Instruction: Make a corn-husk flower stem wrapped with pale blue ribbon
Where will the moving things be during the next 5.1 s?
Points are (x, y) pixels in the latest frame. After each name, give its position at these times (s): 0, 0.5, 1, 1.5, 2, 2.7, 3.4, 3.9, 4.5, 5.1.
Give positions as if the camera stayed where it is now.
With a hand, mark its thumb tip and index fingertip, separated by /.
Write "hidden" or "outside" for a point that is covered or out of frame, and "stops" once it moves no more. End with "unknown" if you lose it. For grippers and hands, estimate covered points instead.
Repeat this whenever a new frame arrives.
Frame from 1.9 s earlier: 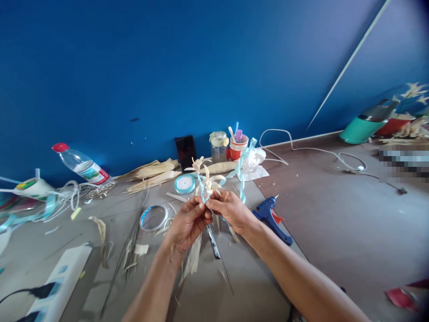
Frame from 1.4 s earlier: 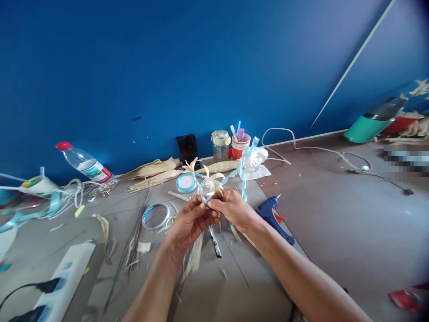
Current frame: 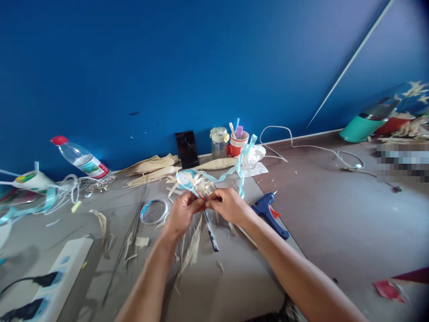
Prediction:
corn-husk flower stem: (197, 191) (196, 189) (197, 186) (199, 184) (199, 185) (194, 183) (190, 179) (178, 183) (183, 180) (190, 183)
pale blue ribbon: (239, 167) (239, 167) (239, 167) (239, 167) (239, 167) (239, 167) (231, 174) (226, 177) (228, 181) (229, 179)
blue hot glue gun: (267, 211) (267, 211) (267, 211) (267, 211) (267, 211) (267, 211) (267, 211) (267, 211) (266, 212) (300, 198)
left hand: (205, 200)/(203, 197) (205, 200)/(204, 199) (206, 197)/(204, 196) (200, 196)/(200, 189) (204, 193)/(205, 190) (203, 196)/(200, 202) (198, 192)/(193, 194) (187, 187)/(182, 194) (194, 190)/(187, 194) (198, 194)/(192, 196)
right hand: (209, 204)/(208, 206) (207, 208)/(207, 208) (207, 205)/(206, 207) (211, 197)/(210, 202) (208, 199)/(207, 202) (207, 203)/(206, 207) (237, 191)/(229, 194) (232, 193)/(220, 192) (272, 229)/(272, 213) (283, 214)/(275, 197)

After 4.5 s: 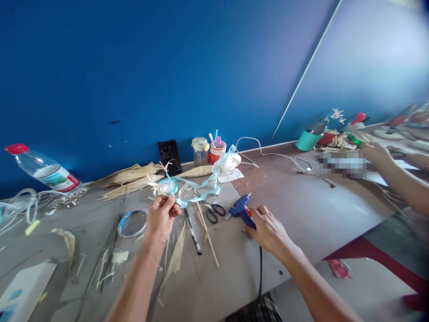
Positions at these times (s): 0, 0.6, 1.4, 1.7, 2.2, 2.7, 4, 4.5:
corn-husk flower stem: (168, 187) (174, 190) (177, 190) stops
blue hot glue gun: (243, 211) (264, 195) (213, 206) (210, 210) (207, 211) stops
right hand: (248, 227)/(248, 212) (254, 210)/(248, 197) (209, 219)/(212, 222) (207, 223)/(208, 222) (205, 223)/(206, 219) (205, 224)/(206, 220) (205, 225)/(205, 218) (205, 225)/(205, 217)

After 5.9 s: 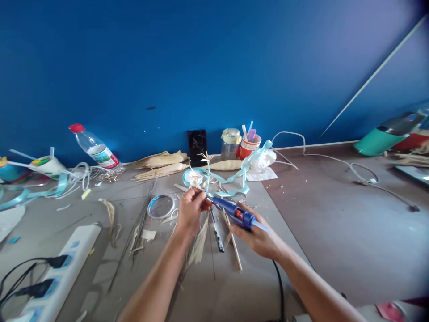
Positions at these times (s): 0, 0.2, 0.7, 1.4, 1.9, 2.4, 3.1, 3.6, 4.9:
blue hot glue gun: (235, 213) (236, 212) (257, 207) (266, 208) (272, 213) stops
left hand: (207, 192)/(205, 194) (208, 193)/(206, 194) (206, 192)/(204, 192) (209, 192)/(205, 194) (210, 194)/(207, 196) (213, 195)/(211, 198) (214, 197)/(213, 198) (213, 196)/(211, 200) (204, 193)/(204, 184)
right hand: (233, 225)/(232, 216) (232, 223)/(232, 216) (250, 218)/(250, 211) (270, 209)/(264, 196) (214, 198)/(210, 198) (214, 197)/(214, 201) (218, 202)/(213, 201) (215, 202)/(212, 199) (225, 197)/(224, 194)

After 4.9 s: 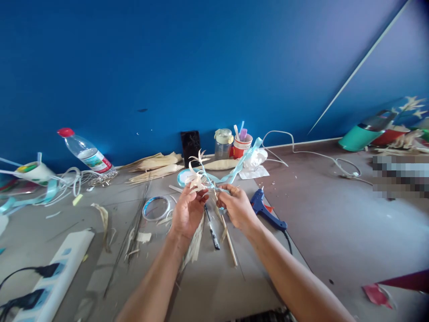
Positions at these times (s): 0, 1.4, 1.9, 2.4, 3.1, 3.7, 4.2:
corn-husk flower stem: (203, 180) (198, 189) (202, 186) (207, 184) (209, 190) stops
left hand: (198, 192)/(198, 184) (207, 193)/(208, 191) (210, 195)/(209, 194) (210, 191)/(208, 194) (211, 195)/(209, 195) stops
right hand: (219, 196)/(217, 193) (212, 200)/(215, 198) (216, 200)/(210, 198) (213, 202)/(209, 200) (214, 200)/(221, 201) (214, 197)/(219, 199) (212, 201)/(211, 203)

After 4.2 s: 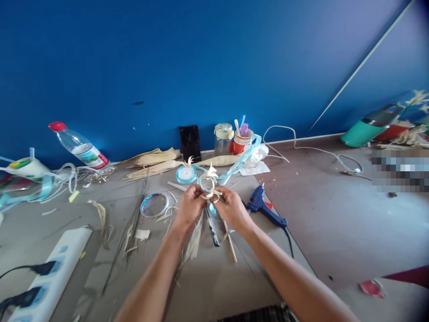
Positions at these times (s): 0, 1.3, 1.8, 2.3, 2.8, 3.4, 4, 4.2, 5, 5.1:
corn-husk flower stem: (206, 187) (208, 185) (209, 185) (215, 177) (226, 182) (211, 178) (207, 181) (205, 181) (202, 181) (201, 182)
left hand: (212, 194)/(207, 192) (209, 195)/(206, 193) (205, 192)/(204, 189) (153, 186)/(159, 185) (154, 180)/(156, 181) (213, 191)/(214, 189) (212, 193)/(209, 191) (210, 191)/(208, 189) (209, 191)/(205, 191) (207, 191)/(204, 191)
right hand: (212, 198)/(211, 200) (212, 202)/(212, 203) (209, 199)/(215, 201) (219, 193)/(227, 194) (240, 178)/(252, 182) (214, 193)/(221, 195) (210, 197)/(215, 198) (210, 197)/(213, 196) (215, 198)/(213, 197) (215, 198)/(214, 198)

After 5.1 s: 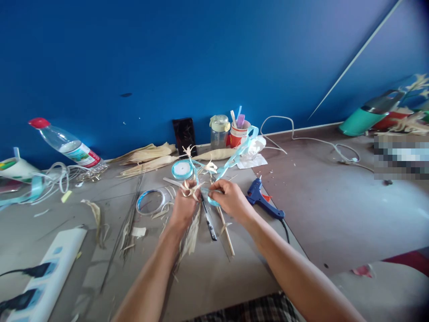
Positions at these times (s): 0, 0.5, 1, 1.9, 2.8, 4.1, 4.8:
blue hot glue gun: (260, 198) hidden hidden (260, 197) (244, 204) (236, 205) (232, 206)
right hand: (210, 193)/(209, 193) (228, 179)/(228, 174) (233, 173)/(228, 168) (270, 209)/(265, 199) (241, 220)/(240, 222) (235, 219)/(232, 219) (230, 219)/(231, 220)

